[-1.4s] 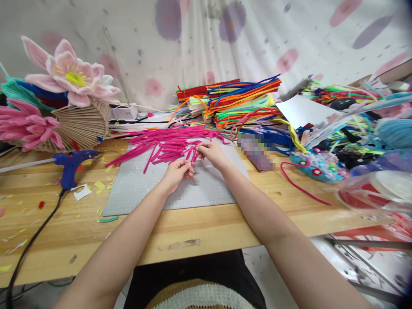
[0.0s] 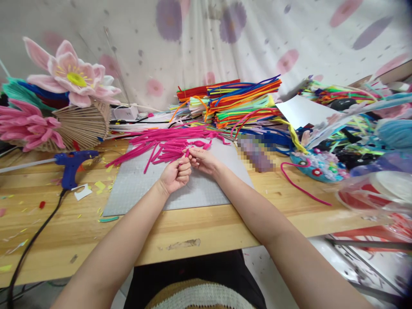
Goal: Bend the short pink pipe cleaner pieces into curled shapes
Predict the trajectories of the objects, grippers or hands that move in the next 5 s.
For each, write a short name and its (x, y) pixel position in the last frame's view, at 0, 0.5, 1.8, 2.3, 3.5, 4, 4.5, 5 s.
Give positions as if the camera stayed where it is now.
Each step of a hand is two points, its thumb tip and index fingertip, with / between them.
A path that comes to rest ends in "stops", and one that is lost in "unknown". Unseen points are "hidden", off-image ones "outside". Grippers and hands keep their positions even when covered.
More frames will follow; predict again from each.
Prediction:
left hand: (186, 159)/(179, 164) (187, 154)/(188, 164) (195, 161)/(193, 161) (194, 165)/(193, 165) (182, 158)/(179, 159) (182, 161)/(181, 160) (173, 165)/(178, 158) (191, 165)/(185, 161)
right hand: (188, 150)/(185, 152) (188, 146)/(189, 151) (188, 151)/(192, 154) (189, 151)/(188, 152) (194, 161)/(193, 160) (192, 159)/(190, 158) (194, 155)/(192, 152) (188, 154)/(187, 152)

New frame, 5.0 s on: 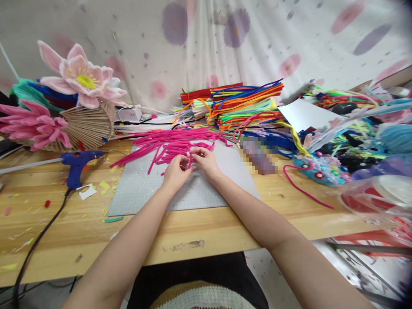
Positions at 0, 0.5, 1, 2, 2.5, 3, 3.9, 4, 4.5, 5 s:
folded pink pipe cleaner piece: (191, 159) (181, 156) (192, 160) (187, 165) (185, 166) (190, 160) (187, 160) (188, 159) (189, 157) (191, 154)
left hand: (194, 166)/(189, 162) (179, 154)/(179, 154) (178, 157)/(177, 158) (186, 160)/(182, 159) (185, 161)/(180, 158) (188, 158)/(182, 157) (187, 158)/(186, 149) (187, 159)/(188, 157) (185, 158)/(185, 164) (184, 161)/(184, 157)
right hand: (192, 155)/(191, 153) (186, 154)/(182, 152) (197, 160)/(195, 159) (188, 167)/(189, 166) (190, 160)/(192, 158) (192, 153)/(191, 152) (189, 156)/(191, 154) (190, 155)/(193, 154) (191, 155)/(194, 154) (198, 150)/(200, 150)

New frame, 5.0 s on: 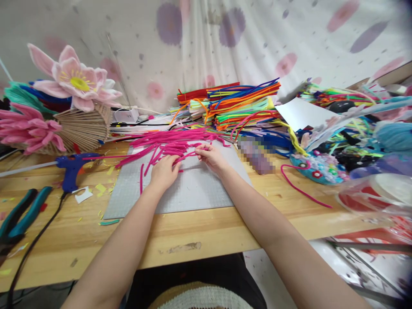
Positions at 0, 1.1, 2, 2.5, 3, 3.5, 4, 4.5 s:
folded pink pipe cleaner piece: (187, 155) (192, 157) (195, 156) (196, 156) (197, 159) (197, 160) (197, 161) (194, 162)
left hand: (180, 163)/(181, 158) (190, 162)/(188, 164) (190, 164)/(190, 168) (191, 165)/(193, 171) unknown
right hand: (194, 151)/(197, 151) (193, 148)/(197, 152) (198, 145)/(203, 148) (201, 145)/(204, 148) (201, 146)/(204, 149) (201, 146)/(204, 149) (201, 147)/(204, 151) (196, 149)/(199, 153)

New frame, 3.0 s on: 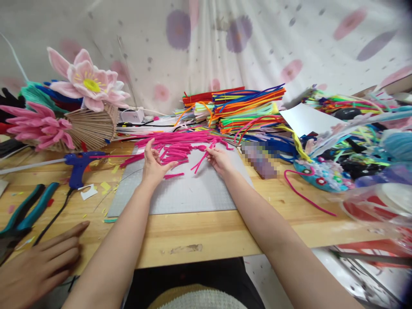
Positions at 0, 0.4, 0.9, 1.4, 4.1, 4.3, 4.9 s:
folded pink pipe cleaner piece: (200, 161) (200, 162) (200, 162) (198, 164) (190, 165) (190, 169) (192, 164)
right hand: (205, 148)/(208, 151) (205, 149)/(207, 152) (205, 149)/(208, 153) (200, 151)/(203, 155) (196, 151)/(200, 154) (195, 153)/(199, 155) (199, 150)/(203, 153)

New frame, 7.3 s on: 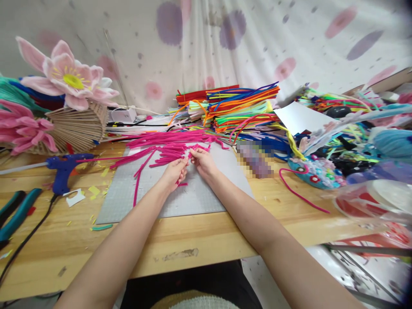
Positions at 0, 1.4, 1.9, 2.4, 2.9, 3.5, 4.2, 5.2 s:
folded pink pipe cleaner piece: (184, 167) (165, 157) (174, 153) (180, 158) (179, 160) (177, 163) (181, 164) (178, 168)
short pink pipe cleaner piece: (181, 185) (167, 188) (181, 166) (183, 165) (182, 165) (186, 162) (184, 164) (180, 169)
left hand: (190, 155)/(187, 165) (167, 155)/(167, 157) (176, 158)/(174, 162) (183, 160)/(180, 165) (186, 165)/(182, 166) (180, 159)/(179, 163) (184, 163)/(182, 167) (181, 159)/(182, 162)
right hand: (188, 149)/(194, 155) (177, 189)/(178, 184) (185, 163)/(188, 162) (187, 156)/(187, 152) (183, 157)/(184, 153) (190, 154)/(191, 152) (189, 154)/(191, 152) (181, 157)/(179, 158)

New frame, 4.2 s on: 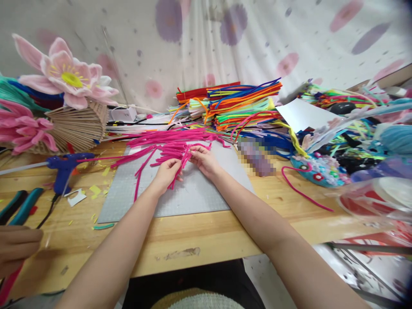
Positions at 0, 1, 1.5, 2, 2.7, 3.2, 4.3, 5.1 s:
short pink pipe cleaner piece: (185, 162) (183, 167) (188, 166) (185, 173) (189, 174) (181, 171) (183, 169) (186, 168)
left hand: (185, 161)/(184, 166) (182, 157)/(183, 161) (191, 168)/(183, 164) (189, 166)/(182, 168) (192, 163)/(184, 164) (186, 158)/(183, 161) (187, 158)/(184, 161) (184, 158)/(178, 159)
right hand: (190, 152)/(192, 150) (182, 156)/(180, 157) (184, 153)/(189, 159) (191, 147)/(191, 154) (190, 145)/(191, 151) (186, 150)/(191, 153) (184, 150)/(190, 150) (183, 162)/(186, 160)

